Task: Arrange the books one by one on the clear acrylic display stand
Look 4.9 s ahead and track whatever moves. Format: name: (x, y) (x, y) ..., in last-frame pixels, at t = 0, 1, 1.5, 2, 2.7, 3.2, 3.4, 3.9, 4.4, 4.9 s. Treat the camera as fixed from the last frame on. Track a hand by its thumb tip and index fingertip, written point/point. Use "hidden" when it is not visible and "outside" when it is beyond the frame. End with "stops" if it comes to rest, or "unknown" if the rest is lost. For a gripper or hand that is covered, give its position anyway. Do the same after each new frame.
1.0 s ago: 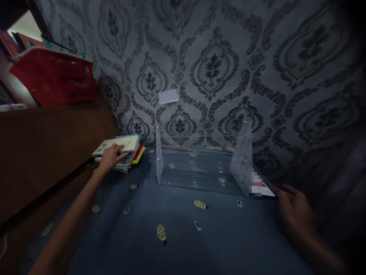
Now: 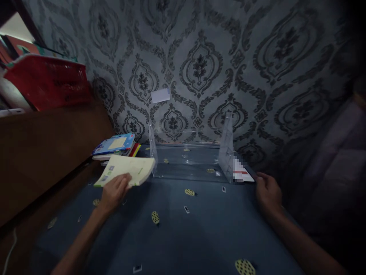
cream and green paperback book: (126, 170) (154, 218) (154, 218) (154, 218) (154, 218) (154, 218) (154, 218) (181, 214) (193, 218) (193, 218)
left hand: (130, 185)/(132, 180) (108, 151)/(116, 148) unknown
right hand: (257, 177)/(254, 174) (257, 178)/(254, 175) (257, 179)/(253, 175) (256, 178)/(253, 175) (257, 178)/(254, 175) (242, 182)/(236, 178) (197, 206)/(190, 202) (207, 235)/(197, 226) (199, 211)/(190, 208) (176, 196)/(171, 188)

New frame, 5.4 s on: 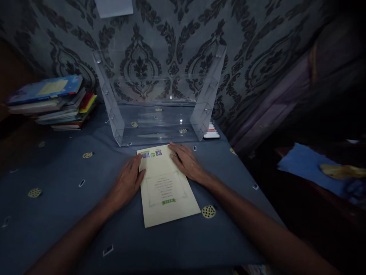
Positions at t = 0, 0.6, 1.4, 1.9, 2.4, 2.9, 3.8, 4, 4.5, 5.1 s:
cream and green paperback book: (166, 183) (166, 182) (168, 192) (172, 191) (168, 186) (167, 183) (173, 181) (174, 181) (185, 182) (178, 200)
left hand: (144, 169)/(145, 156) (179, 189)/(184, 174) (191, 234)/(207, 225) (186, 228)/(198, 212) (153, 177)/(153, 161) (163, 182)/(163, 167) (176, 217)/(193, 204) (177, 217)/(196, 203) (174, 203)/(187, 192) (161, 141)/(156, 149)
right hand: (172, 155)/(166, 148) (173, 152)/(165, 146) (174, 155)/(167, 149) (183, 186)/(174, 182) (189, 190)/(179, 184) (176, 154)/(170, 148) (180, 165)/(172, 162) (191, 182)/(175, 178) (182, 182)/(174, 175) (190, 180)/(188, 191)

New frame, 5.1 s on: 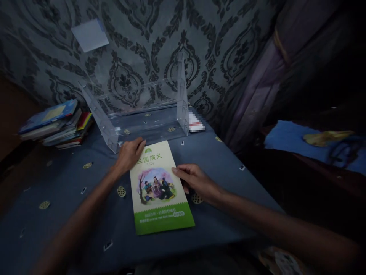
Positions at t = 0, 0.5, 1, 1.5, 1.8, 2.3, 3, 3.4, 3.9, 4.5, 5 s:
cream and green paperback book: (158, 186) (160, 187) (160, 189) (160, 189) (160, 188) (160, 185) (140, 177) (142, 179) (142, 180) (141, 181) (147, 175)
left hand: (145, 140)/(143, 149) (137, 164)/(142, 159) (139, 164)/(142, 160) (157, 161)/(164, 155) (166, 169)/(176, 161) (184, 228)/(192, 214) (159, 188)/(157, 187) (165, 167)/(160, 164) (164, 165)/(160, 166) (156, 170)/(153, 166) (146, 182)/(143, 169)
right hand: (167, 168)/(172, 179) (151, 183)/(145, 179) (169, 161)/(163, 153) (174, 155)/(165, 149) (175, 154)/(166, 147) (174, 156)/(165, 149) (175, 154)/(166, 149) (177, 152)/(166, 145) (179, 150)/(169, 142) (170, 163)/(163, 157) (161, 159)/(155, 150)

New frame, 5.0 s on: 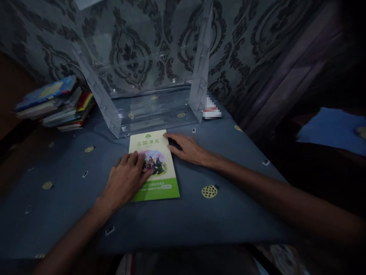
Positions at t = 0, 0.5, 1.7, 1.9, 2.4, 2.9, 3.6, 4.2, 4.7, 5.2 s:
cream and green paperback book: (152, 163) (152, 162) (152, 166) (150, 166) (152, 166) (153, 169) (155, 168) (154, 171) (151, 174) (154, 174)
left hand: (151, 171)/(148, 157) (164, 196)/(168, 178) (144, 154)/(143, 143) (143, 151)/(140, 140) (135, 147)/(132, 135) (133, 143)/(132, 141) (135, 142)/(132, 140) (173, 155)/(164, 150) (158, 155)/(160, 148) (163, 153)/(161, 147)
right hand: (168, 147)/(162, 137) (170, 157)/(161, 149) (161, 163)/(158, 143) (161, 150)/(160, 134) (165, 149)/(162, 136) (167, 152)/(163, 139) (165, 147)/(164, 146) (169, 146)/(160, 136) (165, 163)/(156, 141) (166, 157)/(155, 144)

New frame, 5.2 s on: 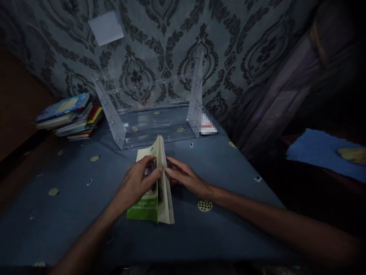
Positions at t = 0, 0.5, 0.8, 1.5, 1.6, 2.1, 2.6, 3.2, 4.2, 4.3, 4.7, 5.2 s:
cream and green paperback book: (153, 184) (148, 186) (138, 195) (133, 193) (133, 193) (134, 194) (141, 193) (150, 184) (153, 184) (153, 185) (154, 186) (153, 187)
left hand: (162, 165)/(160, 159) (160, 166)/(157, 161) (161, 167)/(154, 162) (160, 175)/(156, 177) (159, 175)/(156, 177) (153, 175)/(150, 174) (131, 168)/(131, 159) (130, 162)/(129, 158) (174, 223)/(175, 200) (174, 224)/(174, 201) (171, 219)/(178, 201) (130, 162)/(135, 161)
right hand: (164, 169)/(155, 156) (159, 181)/(154, 162) (156, 212)/(147, 175) (177, 161)/(171, 153) (177, 161)/(171, 152) (171, 174)/(160, 166) (168, 170)/(161, 162) (159, 181)/(166, 156) (166, 174)/(163, 170) (166, 173)/(163, 170) (166, 174)/(163, 172) (166, 179)/(162, 171)

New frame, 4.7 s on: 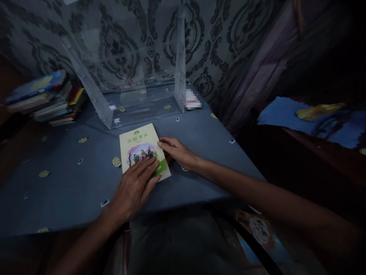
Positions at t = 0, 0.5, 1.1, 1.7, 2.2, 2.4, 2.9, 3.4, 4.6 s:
cream and green paperback book: (143, 154) (142, 156) (156, 141) (160, 133) (159, 130) (162, 136) (161, 136) (163, 138) (160, 149)
left hand: (159, 177)/(164, 163) (118, 136)/(125, 138) (133, 112)/(151, 118) (146, 115)/(140, 112) (118, 104)/(129, 113) (110, 103)/(129, 120) (122, 105)/(127, 116) (143, 151)/(158, 141) (152, 151)/(158, 143)
right hand: (154, 143)/(152, 144) (152, 144)/(150, 141) (164, 113)/(152, 122) (168, 103)/(158, 106) (192, 52)/(188, 105) (195, 63)/(187, 106) (175, 151)/(167, 144) (167, 127)/(161, 120) (168, 131)/(162, 124)

